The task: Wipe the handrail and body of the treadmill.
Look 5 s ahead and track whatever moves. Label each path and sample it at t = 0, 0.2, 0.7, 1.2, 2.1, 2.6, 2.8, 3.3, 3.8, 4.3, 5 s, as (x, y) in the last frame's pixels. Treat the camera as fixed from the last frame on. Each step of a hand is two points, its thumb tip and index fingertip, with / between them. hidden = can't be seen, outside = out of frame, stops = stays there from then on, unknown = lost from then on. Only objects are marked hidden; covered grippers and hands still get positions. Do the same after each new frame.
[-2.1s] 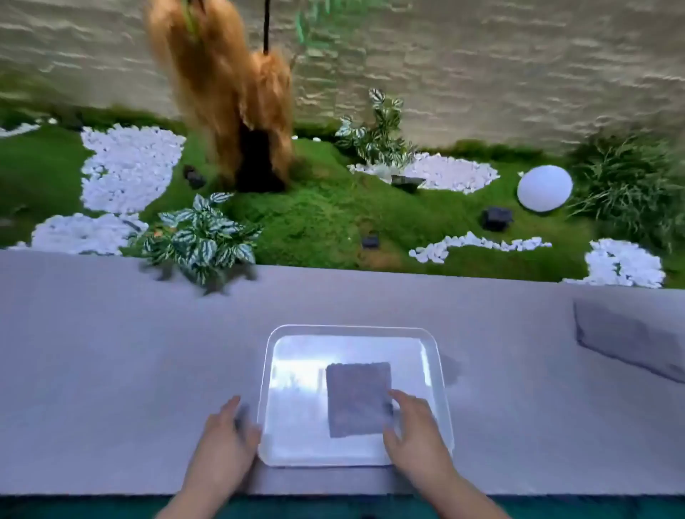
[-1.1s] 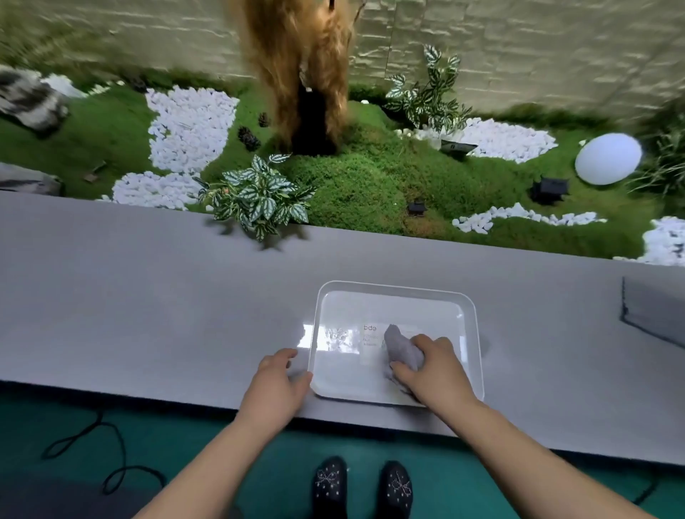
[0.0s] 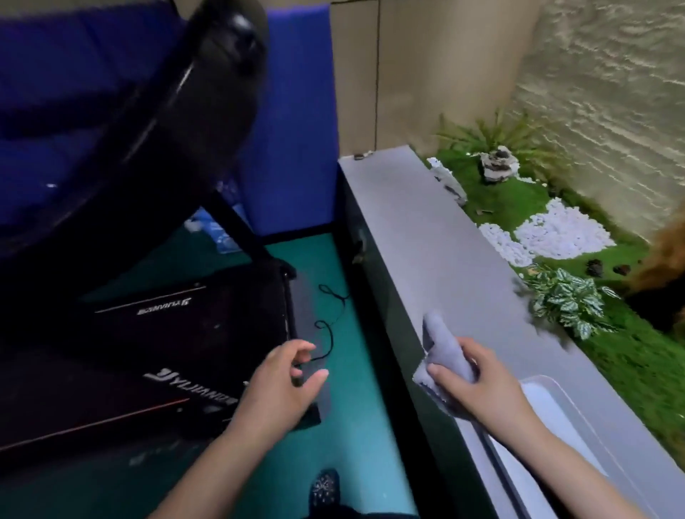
small grey rag: (444, 362) (363, 364) (132, 335) (45, 200) outside outside outside outside outside outside outside
left hand: (325, 370)/(318, 347) (244, 400)/(233, 374) (30, 392)/(26, 358) outside outside outside outside outside outside outside outside
right hand: (431, 371)/(434, 356) (350, 379)/(353, 362) (99, 353)/(124, 323) (47, 221)/(27, 176) outside outside outside outside outside outside outside

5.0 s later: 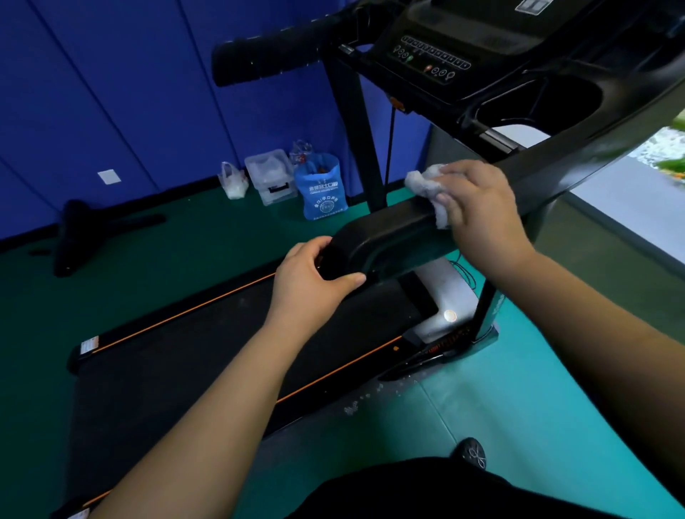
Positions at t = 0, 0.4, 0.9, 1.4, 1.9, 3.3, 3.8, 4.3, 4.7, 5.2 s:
small grey rag: (431, 189) (390, 207) (478, 170) (502, 185) (393, 268) (462, 231) (485, 231) (370, 291) (397, 277) (473, 242)
left hand: (362, 274)/(333, 236) (360, 273)/(332, 236) (363, 276)/(335, 242) (364, 275)/(346, 243) (349, 239)/(343, 237) (421, 223)/(415, 197) (430, 219)/(431, 190) (427, 221)/(428, 191) (429, 219)/(428, 190) (464, 203)/(442, 185)
right hand: (444, 188)/(435, 184) (408, 214)/(390, 199) (485, 184)/(475, 168) (497, 201)/(501, 174) (404, 271)/(434, 248) (470, 231)/(497, 221) (498, 229)/(508, 229) (381, 284)/(370, 287) (423, 266)/(413, 260) (499, 222)/(484, 230)

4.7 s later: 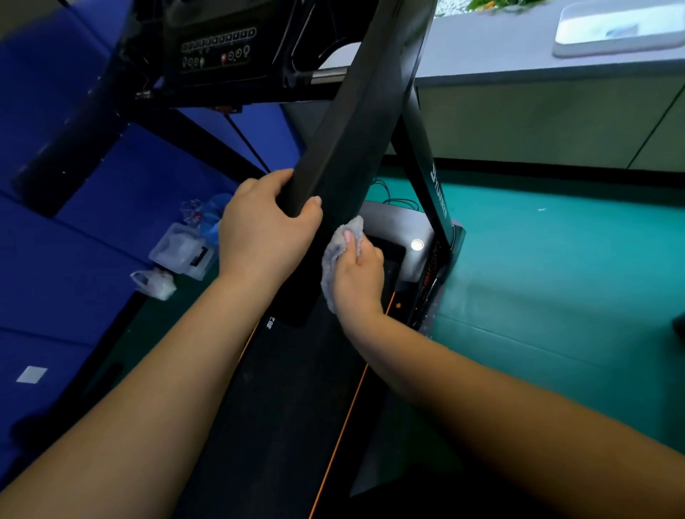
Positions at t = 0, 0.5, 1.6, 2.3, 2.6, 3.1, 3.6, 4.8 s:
small grey rag: (338, 259) (378, 177) (389, 51) (407, 6) outside (386, 161) (382, 175) (289, 362)
left hand: (316, 190)/(296, 165) (336, 152)/(306, 151) (341, 154)/(312, 152) (339, 157)/(313, 154) (341, 158)/(315, 155) (339, 160)/(314, 153) (319, 176)/(302, 160) (301, 368)/(286, 332)
right hand: (351, 233)/(340, 233) (384, 144)/(378, 160) (396, 60)/(401, 21) (410, 10)/outside outside (393, 157)/(385, 151) (391, 160)/(385, 160) (301, 366)/(290, 356)

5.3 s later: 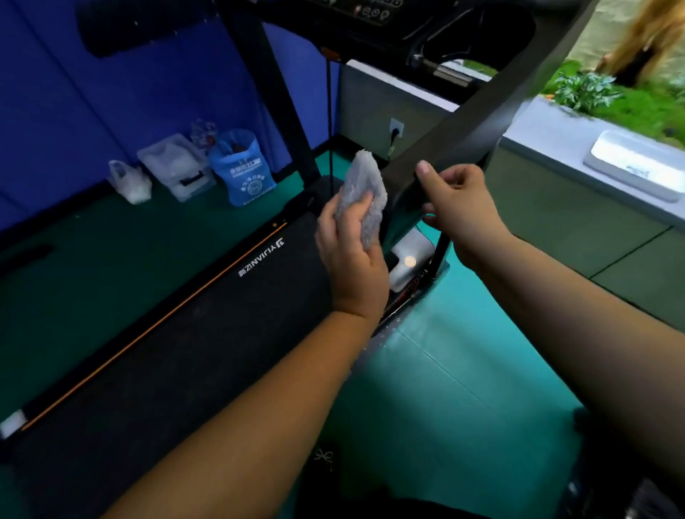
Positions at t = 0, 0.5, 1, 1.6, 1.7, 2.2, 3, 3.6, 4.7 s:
small grey rag: (362, 195) (356, 216) (354, 186) (372, 166) (387, 160) (418, 143) (456, 125) (450, 149) (353, 220)
left hand: (375, 230)/(372, 197) (374, 243)/(358, 211) (346, 186)/(373, 171) (355, 160)/(387, 159) (374, 164)/(403, 156) (410, 146)/(431, 134) (454, 116)/(467, 124) (443, 133)/(462, 147) (349, 207)/(374, 198)
right hand: (417, 158)/(437, 177) (419, 154)/(443, 171) (437, 126)/(470, 124) (451, 112)/(478, 116) (453, 111)/(477, 116) (453, 111)/(475, 117) (451, 113)/(464, 106) (452, 114)/(471, 110) (454, 109)/(484, 121)

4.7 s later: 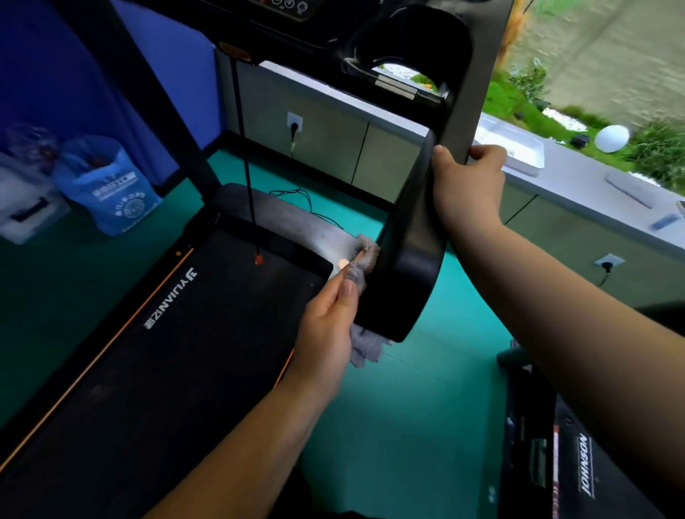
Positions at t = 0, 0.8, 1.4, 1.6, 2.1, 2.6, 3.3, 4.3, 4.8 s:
small grey rag: (363, 294) (331, 190) (348, 7) (353, 43) (377, 88) (384, 93) (422, 112) (399, 91) (404, 107)
left hand: (357, 281)/(379, 259) (318, 165)/(336, 141) (340, 35)/outside (350, 68)/(368, 43) (369, 111)/(396, 75) (369, 116)/(392, 81) (428, 111)/(418, 111) (396, 105)/(417, 75) (376, 119)/(411, 113)
right hand: (442, 140)/(466, 149) (437, 141)/(472, 133) (441, 111)/(474, 98) (439, 115)/(473, 101) (436, 123)/(468, 113) (436, 121)/(467, 111) (438, 119)/(473, 109) stops

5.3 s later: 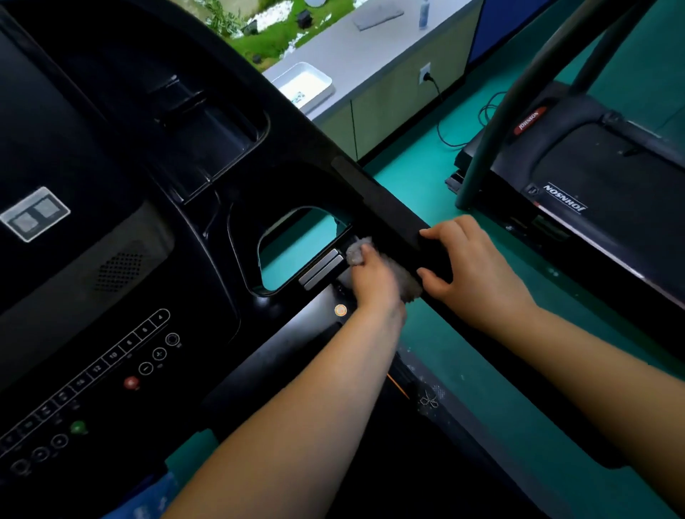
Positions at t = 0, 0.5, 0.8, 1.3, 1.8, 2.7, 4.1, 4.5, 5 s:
small grey rag: (375, 268) (294, 331) (248, 297) (176, 178) (223, 183) (262, 162) (264, 241) (265, 288) (158, 179)
left hand: (366, 247)/(381, 248) (260, 309)/(280, 314) (278, 318)/(226, 291) (195, 202)/(160, 162) (236, 206)/(214, 159) (255, 182)/(258, 152) (257, 251)/(266, 235) (262, 291)/(264, 279) (188, 203)/(159, 162)
right hand: (421, 273)/(425, 234) (421, 273)/(425, 235) (419, 274)/(425, 236) (419, 275)/(423, 232) (419, 276)/(422, 232) (415, 273)/(420, 233) (415, 271)/(420, 230) (413, 269)/(416, 223) (343, 204)/(350, 160)

